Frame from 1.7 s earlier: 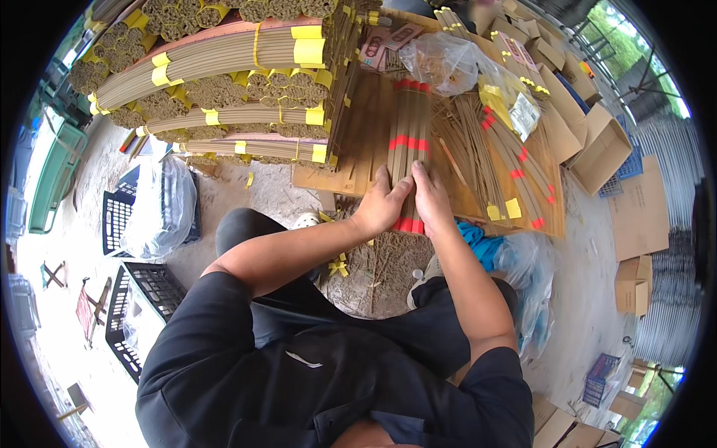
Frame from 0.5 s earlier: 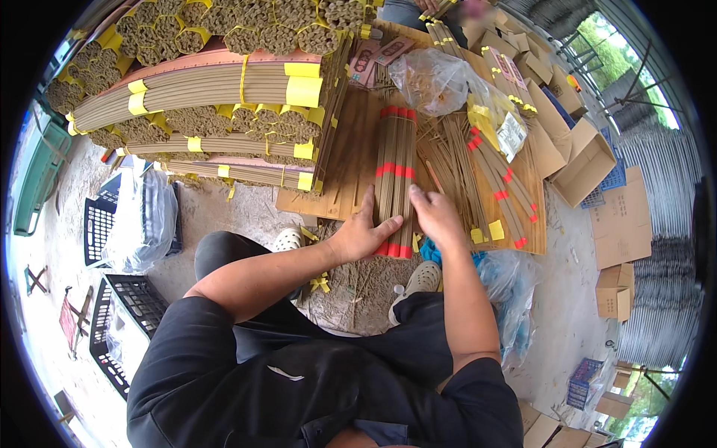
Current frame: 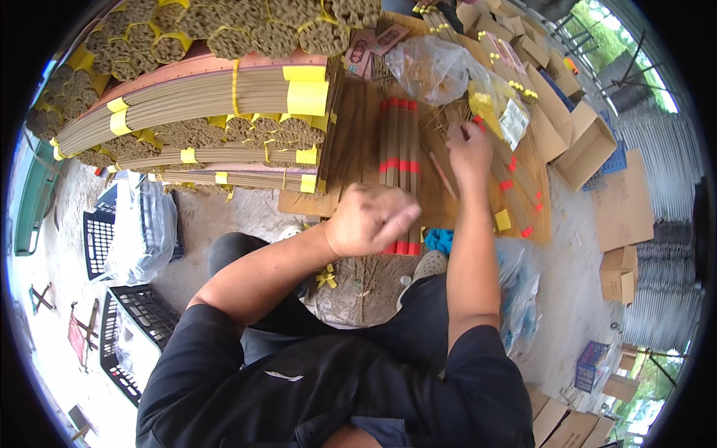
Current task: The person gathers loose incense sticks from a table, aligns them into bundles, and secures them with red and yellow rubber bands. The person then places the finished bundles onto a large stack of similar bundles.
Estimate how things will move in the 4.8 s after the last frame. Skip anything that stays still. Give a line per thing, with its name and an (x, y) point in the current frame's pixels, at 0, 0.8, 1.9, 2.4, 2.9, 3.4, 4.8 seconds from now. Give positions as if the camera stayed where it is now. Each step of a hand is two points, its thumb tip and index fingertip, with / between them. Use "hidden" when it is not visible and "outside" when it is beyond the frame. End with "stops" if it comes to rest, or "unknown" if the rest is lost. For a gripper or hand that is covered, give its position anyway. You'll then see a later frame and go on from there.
pink printed paper label: (388, 38) (388, 38) (391, 34) (395, 35) (393, 33) (416, 57) (464, 127)
left hand: (411, 215)/(408, 209) (480, 382)/(456, 439) (471, 257)/(464, 255) (449, 237)/(459, 231) (457, 239)/(453, 234) (429, 160)/(426, 149) (370, 109)/(357, 86)
right hand: (452, 127)/(451, 130) (458, 129)/(456, 128) (383, 48)/(383, 46) (374, 53)/(374, 54) (372, 49)/(374, 50) (441, 68)/(448, 63) (473, 133)/(469, 130)

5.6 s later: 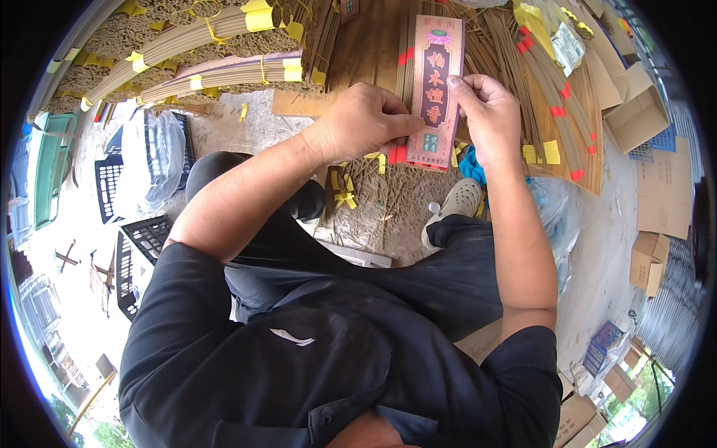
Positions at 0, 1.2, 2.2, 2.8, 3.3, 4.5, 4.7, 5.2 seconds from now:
red-banded incense bundle: (408, 65) (408, 65) (408, 65) (408, 65) (408, 65) (416, 62) (430, 51) hidden
pink printed paper label: (435, 92) (432, 102) (431, 93) (431, 93) (431, 93) (432, 96) (436, 83) (613, 75)
yellow rubber band: hidden hidden (466, 207) (414, 186) (428, 138) (428, 125) (431, 115) (450, 44)
left hand: (424, 124)/(407, 138) (417, 92)/(394, 107) (451, 223)/(437, 228) (370, 193)/(361, 195) (377, 135)/(374, 144) (410, 121)/(396, 126) (427, 123)/(421, 141) (546, 262)/(509, 156)
right hand: (452, 80)/(453, 85) (500, 22)/(503, 30) (475, 198)/(483, 208) (485, 180)/(449, 164) (493, 141)/(456, 135) (457, 123)/(442, 134) (444, 100)/(432, 112) (607, 174)/(570, 119)

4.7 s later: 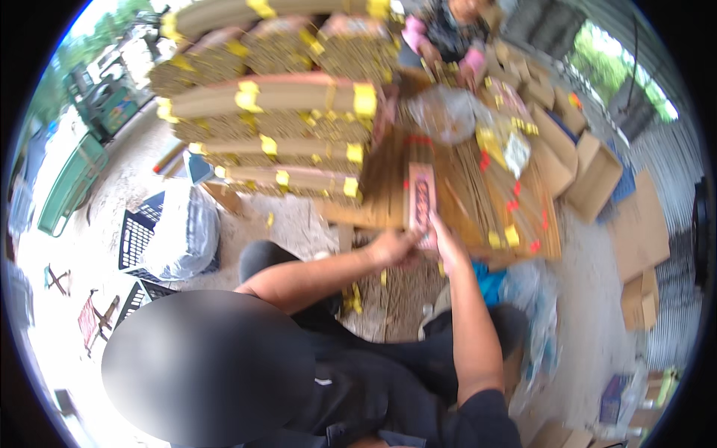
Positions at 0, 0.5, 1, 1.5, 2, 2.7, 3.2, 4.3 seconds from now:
red-banded incense bundle: (418, 179) (485, 113) outside (230, 9) (247, 18) (224, 19) stops
pink printed paper label: (422, 202) (500, 163) outside outside outside outside outside outside
yellow rubber band: (421, 220) (430, 176) (448, 35) (368, 8) outside outside (343, 6) (341, 3)
left hand: (419, 226)/(414, 243) (481, 244)/(459, 217) (488, 57)/(434, 37) outside/(356, 19) outside/(370, 24) (306, 9)/(323, 42) (125, 36)/(134, 36) (146, 37)/(148, 31)
right hand: (428, 212)/(420, 224) (506, 208)/(489, 194) outside/(447, 0) outside outside (322, 18)/outside (334, 22)/outside (357, 28)/outside

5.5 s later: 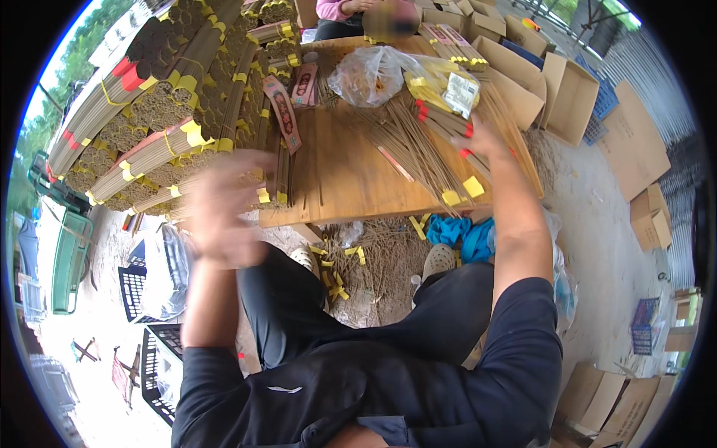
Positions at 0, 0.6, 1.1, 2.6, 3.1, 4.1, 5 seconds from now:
bunch of red-banded incense rolls: (462, 137) (460, 135) (364, 127) (349, 125) (354, 130) (320, 125) (341, 134)
left hand: (243, 192)/(246, 166) (386, 167)/(388, 154) (370, 177)/(353, 129) (344, 146)/(351, 125) (354, 157)/(364, 134) (331, 115)/(347, 125) (362, 132)/(357, 128)
right hand: (455, 139)/(472, 117) (457, 153)/(464, 140) (343, 132)/(359, 114) (336, 120)/(355, 90) (349, 126)/(357, 99) (374, 128)/(370, 112) (370, 118)/(379, 88)

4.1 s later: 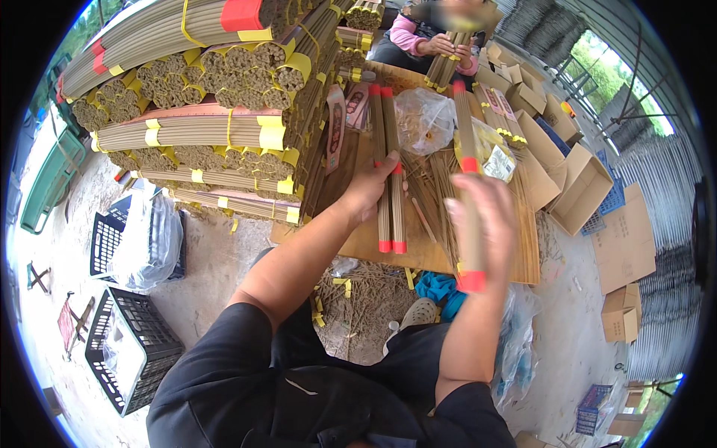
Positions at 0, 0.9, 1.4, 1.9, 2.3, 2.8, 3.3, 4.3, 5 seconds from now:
bunch of red-banded incense rolls: (391, 166) (403, 180) (427, 199) (444, 202) (427, 171) (415, 156) (398, 146) (407, 160) (408, 163)
left hand: (394, 153)/(403, 169) (423, 186)/(415, 178) (423, 235)/(423, 187) (443, 227)/(440, 184) (447, 185)/(443, 166) (420, 132)/(417, 141) (397, 121)/(396, 131) (404, 137)/(399, 146) (405, 142)/(404, 150)
right hand: (452, 199)/(454, 181) (443, 181)/(460, 154) (426, 183)/(456, 141) (486, 167)/(478, 125) (550, 163)/(538, 129) (481, 205)/(490, 200) (452, 220)/(458, 215) (458, 224)/(469, 224) (457, 228)/(467, 227)

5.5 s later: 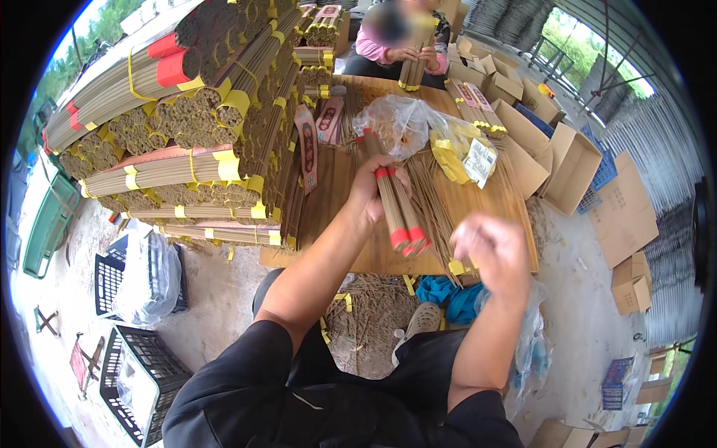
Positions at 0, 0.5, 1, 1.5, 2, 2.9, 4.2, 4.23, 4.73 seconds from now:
bunch of red-banded incense rolls: (388, 179) (424, 238) (396, 195) (394, 187) (407, 195) (400, 193) (366, 184) (367, 185) (403, 193)
left hand: (390, 160)/(393, 168) (443, 231)/(441, 236) (397, 236)/(395, 218) (397, 236)/(395, 219) (400, 236)/(395, 208) (401, 232)/(400, 207) (391, 223)/(389, 196) (392, 225)/(390, 198) (401, 231)/(402, 202)
right hand: (461, 228)/(456, 233) (449, 174)/(438, 167) (379, 191)/(405, 156) (376, 192)/(390, 175) (386, 189)/(405, 172) (377, 190)/(400, 168) (365, 188)/(393, 161) (364, 190)/(392, 163) (375, 190)/(399, 169)

